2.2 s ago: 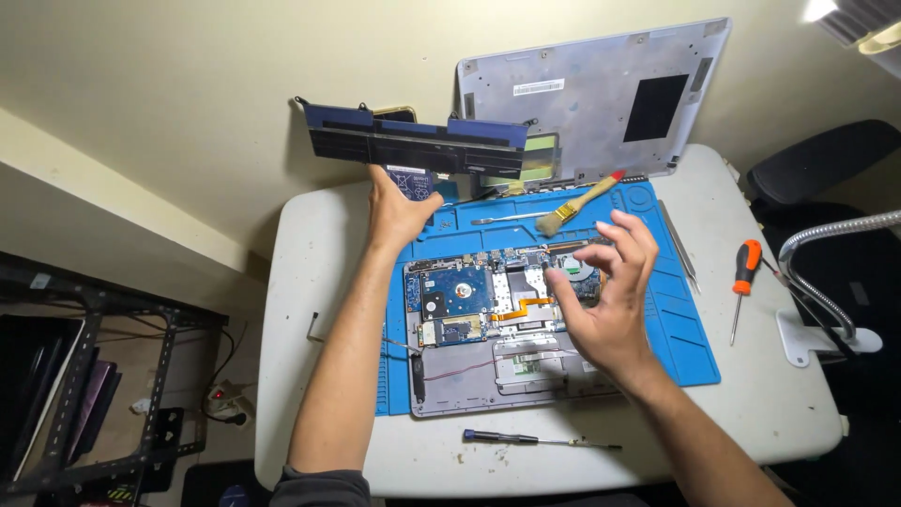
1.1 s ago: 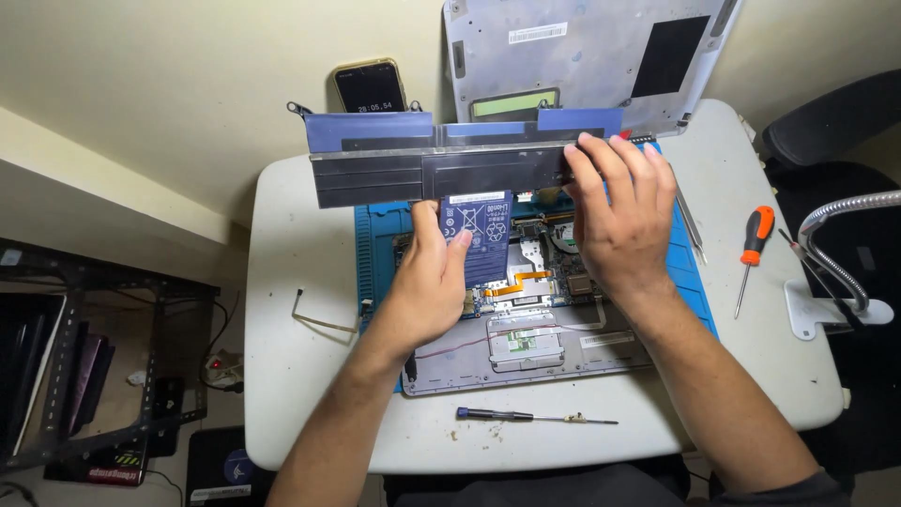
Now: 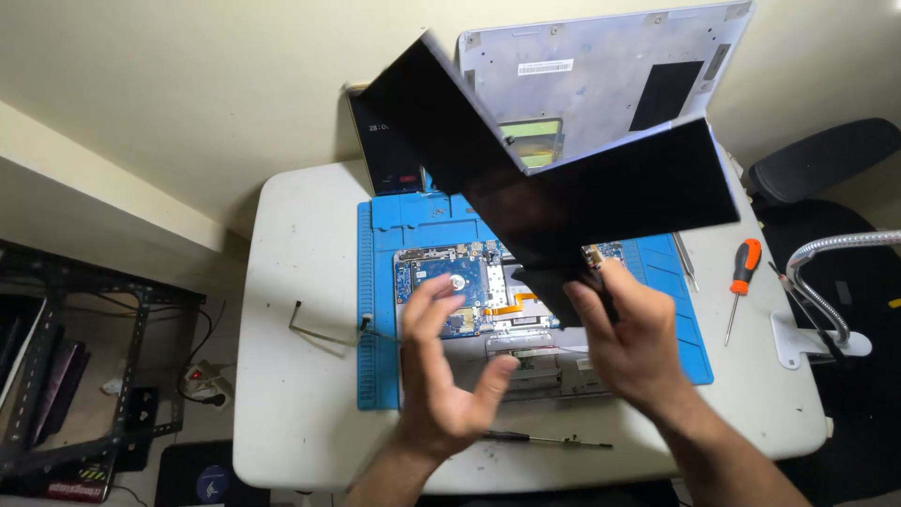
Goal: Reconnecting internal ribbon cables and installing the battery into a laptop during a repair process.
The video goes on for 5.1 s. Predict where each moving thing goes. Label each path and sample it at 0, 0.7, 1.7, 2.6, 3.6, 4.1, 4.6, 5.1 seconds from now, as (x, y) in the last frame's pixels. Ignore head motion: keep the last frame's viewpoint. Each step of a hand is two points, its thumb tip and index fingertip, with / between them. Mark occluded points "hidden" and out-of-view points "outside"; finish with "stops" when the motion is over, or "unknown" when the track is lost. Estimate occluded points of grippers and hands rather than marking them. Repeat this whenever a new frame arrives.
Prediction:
black and blue T-shaped laptop battery: (532, 204) (494, 353) (532, 359) (531, 358) (528, 362) (542, 434) stops
left hand: (508, 361)/(459, 300) (445, 393)/(468, 397) (461, 412)/(461, 344) (463, 409)/(464, 352) (457, 407)/(457, 354) (466, 482)/(458, 442) (483, 491)/(473, 410) (514, 269)/(515, 256)
right hand: (575, 287)/(593, 309) (557, 362)/(544, 298) (577, 408)/(571, 332) (574, 405)/(570, 331) (575, 419)/(574, 339) (592, 491)/(589, 413) (586, 499)/(588, 404) (556, 306)/(559, 285)

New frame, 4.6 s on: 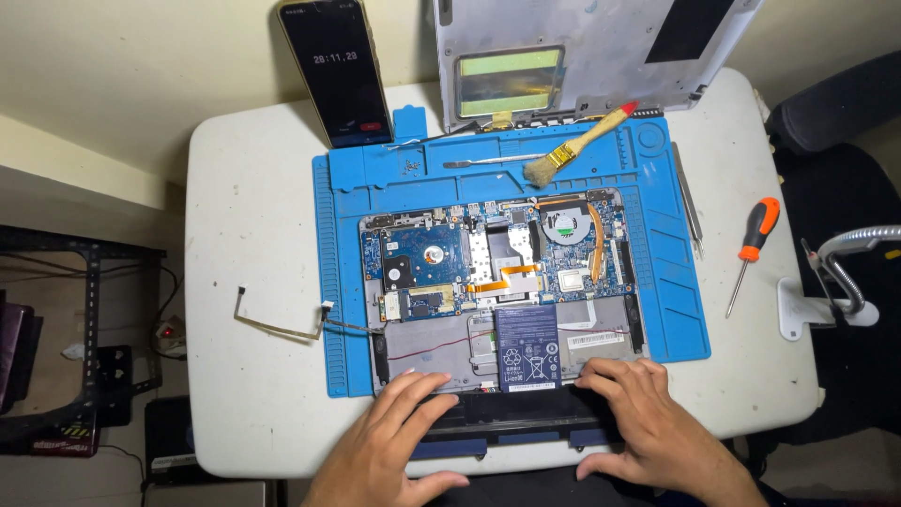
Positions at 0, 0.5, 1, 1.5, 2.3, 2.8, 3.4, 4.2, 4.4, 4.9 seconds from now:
left hand: (468, 483)/(457, 397) (502, 237)/(503, 220) (496, 251)/(505, 248) (498, 254)/(502, 258) (494, 257)/(499, 258) (493, 247)/(508, 244) (490, 238)/(510, 226) stops
right hand: (573, 476)/(580, 381) (551, 283)/(555, 258) (522, 234)/(521, 228) (517, 230)/(515, 225) (501, 228)/(492, 232) (523, 212)/(523, 210) (533, 221)/(534, 215) stops

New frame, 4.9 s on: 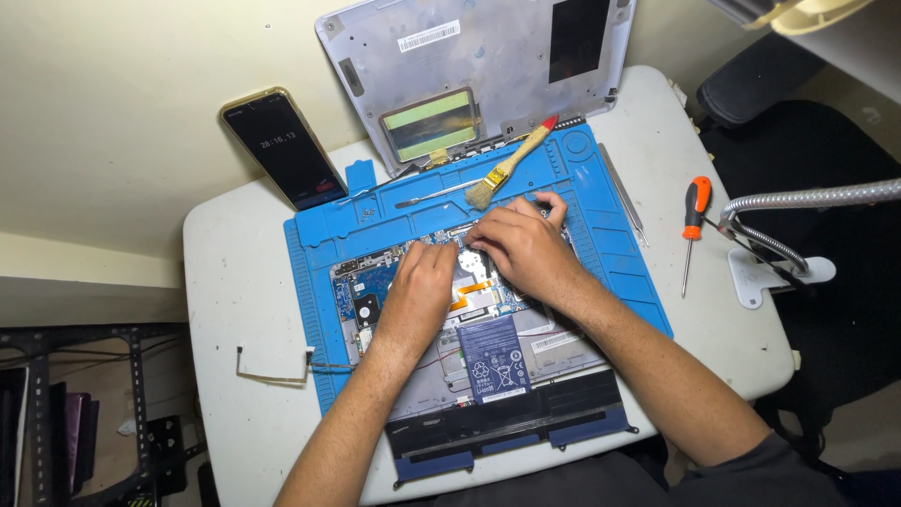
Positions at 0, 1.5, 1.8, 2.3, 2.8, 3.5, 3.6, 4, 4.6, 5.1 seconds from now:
left hand: (441, 265)/(458, 249) (404, 277)/(395, 266) (402, 280)/(396, 270) (401, 281)/(395, 272) (401, 281)/(395, 272) (401, 282)/(395, 273) (402, 282)/(396, 273) (401, 283)/(395, 274) (403, 284)/(398, 273) (409, 278)/(407, 267)
right hand: (474, 242)/(474, 240) (456, 261)/(444, 264) (455, 264)/(437, 265) (465, 263)/(441, 260) (461, 262)/(440, 260) (458, 256)/(438, 256) (456, 256)/(438, 256) (460, 257)/(442, 257) (456, 257)/(438, 256) (449, 255)/(434, 259)

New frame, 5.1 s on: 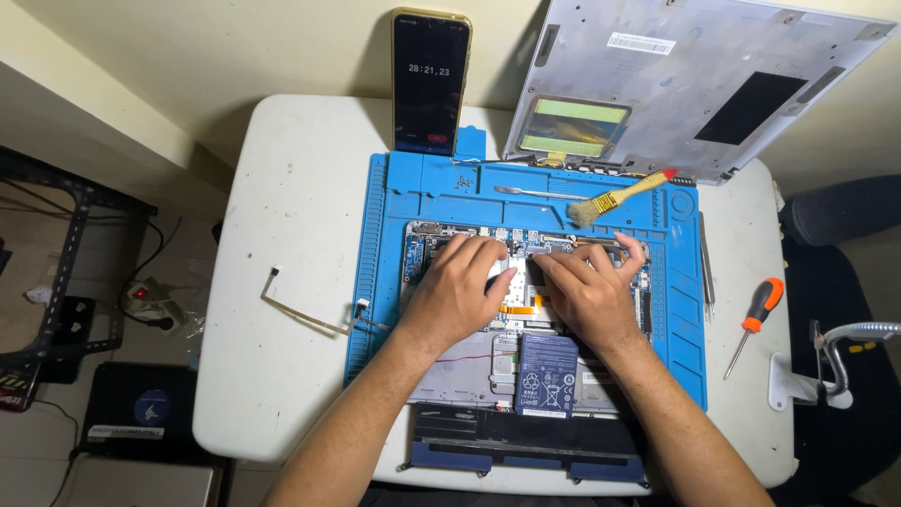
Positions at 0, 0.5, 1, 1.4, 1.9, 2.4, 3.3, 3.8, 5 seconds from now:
left hand: (509, 270)/(509, 258) (512, 264)/(523, 254) (517, 261)/(524, 253) (530, 265)/(536, 252) (540, 264)/(543, 259) (539, 264)/(541, 258) (540, 262)/(540, 256) (537, 263)/(540, 256) (527, 254)/(531, 254)
right hand: (551, 262)/(537, 261) (550, 265)/(540, 265) (549, 264)/(541, 265) (554, 256)/(554, 255) (558, 268)/(563, 262) (558, 268)/(562, 261) (565, 261)/(565, 255) (562, 259)/(559, 254) (567, 259)/(557, 253)

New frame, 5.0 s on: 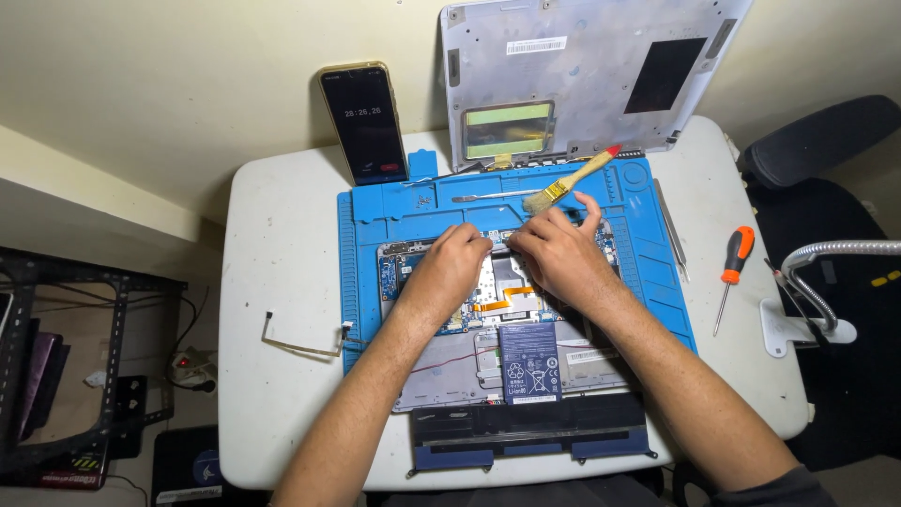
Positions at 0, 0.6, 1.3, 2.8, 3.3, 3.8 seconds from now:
black and blue T-shaped laptop battery: (529, 417) (529, 417) (529, 417) (538, 414) (535, 408) (516, 343)
left hand: (484, 251)/(489, 249) (478, 256)/(487, 251) (469, 260)/(475, 253) (511, 466)/(499, 387) (502, 452)/(495, 388) (487, 387)/(480, 328)
right hand: (524, 248)/(514, 244) (522, 248)/(512, 243) (504, 293)/(496, 261) (567, 454)/(579, 405) (569, 454)/(599, 407) (552, 384)/(572, 336)

